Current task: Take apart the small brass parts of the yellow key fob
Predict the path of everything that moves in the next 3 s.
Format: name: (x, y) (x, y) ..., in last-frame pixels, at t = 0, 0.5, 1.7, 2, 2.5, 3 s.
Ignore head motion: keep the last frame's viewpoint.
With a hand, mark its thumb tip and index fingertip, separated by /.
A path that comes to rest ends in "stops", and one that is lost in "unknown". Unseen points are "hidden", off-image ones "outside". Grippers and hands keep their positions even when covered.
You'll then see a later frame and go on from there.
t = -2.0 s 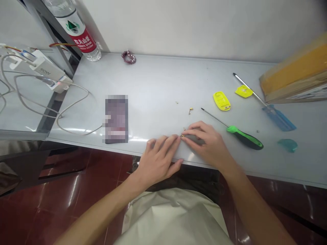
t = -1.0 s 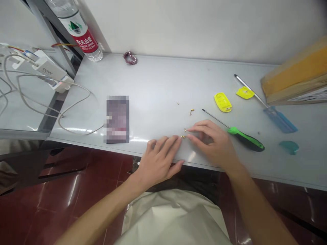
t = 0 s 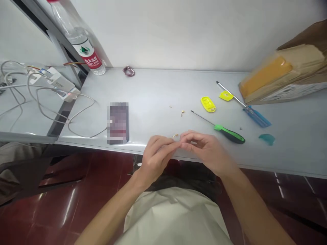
green and black screwdriver: (221, 129) (221, 129) (209, 147) (211, 144) (216, 144) (219, 146)
small brass terminal piece: (177, 137) (175, 136) (174, 135) (170, 135) (173, 134) (176, 138)
left hand: (175, 148)/(182, 144) (164, 128)/(164, 131) (169, 135)/(171, 136) (169, 135)/(172, 136) (171, 136)/(173, 135) (173, 139)/(176, 137)
right hand: (180, 144)/(181, 147) (216, 132)/(224, 120) (212, 152)/(205, 146) (215, 151)/(207, 144) (221, 152)/(212, 143) (225, 153)/(216, 144)

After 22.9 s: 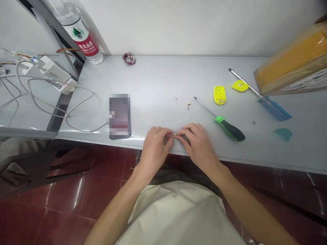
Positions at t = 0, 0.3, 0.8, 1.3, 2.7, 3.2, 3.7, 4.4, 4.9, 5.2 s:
tiny metal screw: hidden hidden (182, 132) hidden (183, 126) (185, 124) (186, 126) (174, 136) (173, 138) (171, 138)
left hand: (170, 137)/(174, 135) (170, 138)/(173, 136) (166, 138)/(169, 135) (165, 152)/(170, 138) (168, 141)/(172, 136) (172, 139)/(176, 136) (172, 140)/(175, 135) (169, 154)/(172, 140) stops
right hand: (178, 136)/(178, 137) (177, 137)/(178, 137) (185, 132)/(185, 133) (174, 137)/(173, 136) (189, 128)/(187, 125) (188, 123)/(186, 125) (190, 128)/(187, 128) (178, 135)/(177, 138) (174, 136)/(176, 140) (172, 137)/(175, 141)

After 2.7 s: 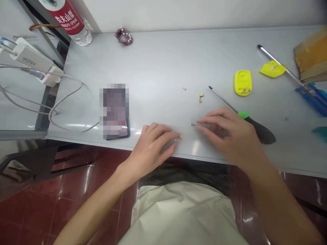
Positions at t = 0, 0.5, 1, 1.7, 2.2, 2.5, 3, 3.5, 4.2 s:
tiny metal screw: (193, 125) (195, 121) (198, 125) (183, 138) (180, 140) (178, 140) (179, 138) (180, 138) (182, 138)
left hand: (174, 144)/(179, 137) (180, 140)/(185, 137) (179, 141)/(183, 135) (176, 158)/(179, 142) stops
right hand: (202, 128)/(198, 124) (200, 121)/(197, 123) (203, 128)/(199, 128) (187, 137)/(186, 140) (183, 138)/(184, 142) (180, 139)/(183, 143) (179, 138)/(183, 141) (179, 139)/(183, 140) (182, 140)/(183, 140)

